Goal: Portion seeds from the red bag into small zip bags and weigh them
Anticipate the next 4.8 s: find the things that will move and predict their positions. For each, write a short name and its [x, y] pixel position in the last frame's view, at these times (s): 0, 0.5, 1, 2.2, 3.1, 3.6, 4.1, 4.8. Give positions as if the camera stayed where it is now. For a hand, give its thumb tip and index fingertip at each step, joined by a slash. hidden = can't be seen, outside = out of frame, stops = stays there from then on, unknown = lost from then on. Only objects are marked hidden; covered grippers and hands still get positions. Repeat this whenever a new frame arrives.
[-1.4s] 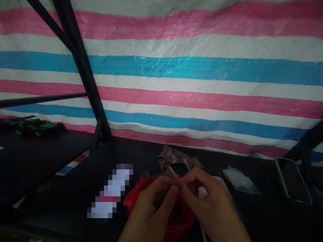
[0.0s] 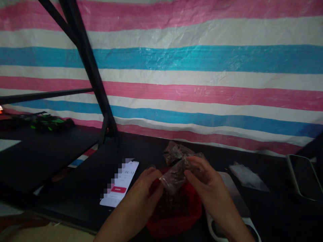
small clear zip bag of seeds: [175, 175] [172, 177] [174, 180] [242, 168] [245, 172] [248, 177] stops
small clear zip bag of seeds: [199, 156] [199, 156] [199, 156] [199, 156] [186, 155] [172, 172] [173, 173] [172, 182]
left hand: [163, 179]/[167, 184] [167, 172]/[175, 170] [167, 170]/[172, 173] [155, 166]/[155, 163] [164, 173]/[170, 172] [174, 174]/[173, 188] [171, 172]/[176, 172] [168, 174]/[176, 171]
right hand: [183, 168]/[184, 159] [178, 176]/[174, 161] [178, 173]/[174, 166] [230, 162]/[226, 161] [193, 158]/[196, 150] [172, 179]/[174, 169] [183, 164]/[182, 156] [179, 179]/[172, 169]

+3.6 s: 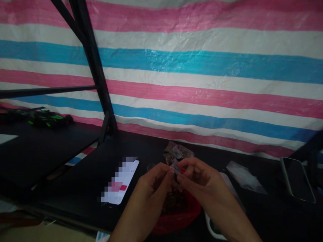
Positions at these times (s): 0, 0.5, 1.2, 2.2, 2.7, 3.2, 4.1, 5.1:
small clear zip bag of seeds: [176, 169] [176, 170] [174, 179] [176, 176] [178, 172] [190, 171] hidden [246, 176]
left hand: [177, 172]/[176, 184] [174, 170]/[178, 169] [170, 171]/[177, 170] [171, 169]/[176, 167] [168, 173]/[173, 177] [178, 177]/[179, 167] [167, 167]/[164, 160] [153, 167]/[159, 164]
right hand: [175, 176]/[176, 167] [185, 162]/[183, 155] [180, 177]/[173, 167] [183, 181]/[172, 171] [181, 177]/[175, 169] [194, 181]/[190, 173] unknown

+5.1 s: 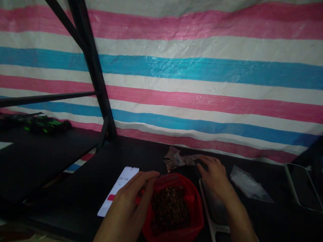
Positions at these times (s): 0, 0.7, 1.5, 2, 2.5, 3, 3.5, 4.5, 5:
small clear zip bag of seeds: [189, 160] [202, 207] [199, 185] [203, 186] [192, 180] [183, 190] [179, 189] [177, 190] [176, 188]
left hand: [155, 178]/[161, 174] [200, 198]/[190, 173] [207, 198]/[202, 203] [201, 187]/[196, 201] [183, 173]/[179, 185] [169, 179]/[170, 174] [174, 185]/[182, 184] [173, 180]/[179, 177] [169, 179]/[175, 177]
right hand: [199, 163]/[195, 159] [204, 192]/[199, 180] [197, 192]/[203, 178] [194, 188]/[204, 187] [196, 179]/[195, 173] [188, 187]/[185, 179] [184, 184]/[181, 174] [180, 180]/[178, 171] [180, 180]/[179, 171]

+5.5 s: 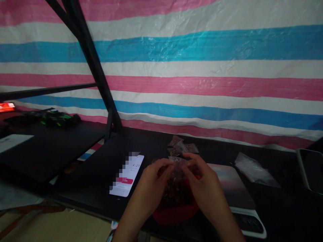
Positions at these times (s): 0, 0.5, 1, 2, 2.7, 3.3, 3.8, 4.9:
small clear zip bag of seeds: [177, 169] [176, 168] [174, 171] [257, 171] [255, 174] stops
small clear zip bag of seeds: [177, 150] [177, 150] [177, 150] [177, 150] [177, 150] [175, 150] [181, 161] [179, 166]
left hand: [173, 166]/[179, 166] [171, 168]/[174, 173] [172, 168]/[177, 170] [159, 152]/[154, 149] [155, 151]/[155, 152] [147, 151]/[151, 151] [186, 162]/[187, 167] [182, 170]/[179, 177]
right hand: [183, 166]/[180, 156] [182, 170]/[177, 156] [178, 170]/[175, 157] [256, 167]/[269, 163] [202, 148]/[200, 149] [178, 143]/[180, 144] [172, 169]/[182, 154] [184, 171]/[179, 162]

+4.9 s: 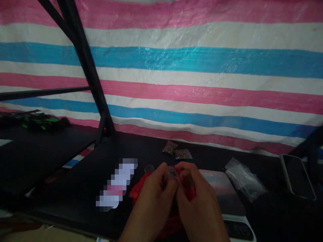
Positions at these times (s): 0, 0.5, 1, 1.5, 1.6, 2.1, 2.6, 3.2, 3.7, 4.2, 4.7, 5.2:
small clear zip bag of seeds: [172, 175] [170, 175] [169, 174] [171, 180] [171, 180] [170, 180] [167, 178] [167, 179] [166, 179] [180, 166] [249, 179] [240, 171]
left hand: [175, 178]/[172, 186] [171, 179]/[163, 186] [165, 172]/[157, 180] [163, 184]/[172, 176] [166, 183]/[173, 174] [169, 178]/[178, 172] [163, 174]/[170, 172] [167, 176]/[175, 170] [164, 173]/[165, 178] [159, 165]/[156, 161] [149, 161]/[146, 160] [153, 160]/[151, 161]
right hand: [177, 179]/[172, 170] [179, 171]/[180, 165] [180, 165]/[179, 161] [181, 175]/[177, 168] [180, 176]/[175, 170] [179, 174]/[174, 167] [176, 184]/[169, 178] [173, 186]/[167, 179] [177, 181]/[171, 174] [192, 168]/[192, 161] [248, 173]/[257, 170] [234, 167]/[233, 163]

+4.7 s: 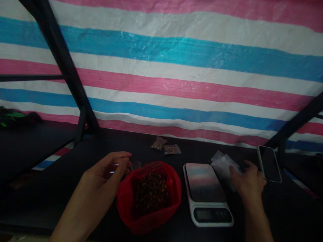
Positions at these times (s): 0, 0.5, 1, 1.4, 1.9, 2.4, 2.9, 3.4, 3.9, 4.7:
small clear zip bag of seeds: [231, 169] [223, 163] [225, 172] stops
small clear zip bag of seeds: [172, 149] [172, 149] [170, 150] [162, 150] [150, 163] [158, 171] [162, 173] [159, 175] [152, 175] [153, 173]
left hand: [132, 157]/[130, 157] [137, 156]/[136, 157] [125, 158]/[130, 159] [141, 160]/[146, 163] [156, 163]/[159, 171] [159, 168]/[160, 180] [159, 167]/[160, 174] [142, 176]/[154, 168] [151, 176]/[161, 167] [151, 172]/[159, 170]
right hand: [230, 165]/[238, 161] [218, 159]/[218, 156] [173, 147]/[176, 143] [171, 147]/[173, 139] [156, 176]/[153, 154] [161, 172]/[163, 157] [170, 160]/[169, 154] [163, 172]/[161, 160] [161, 169]/[158, 157] [164, 168]/[159, 160]

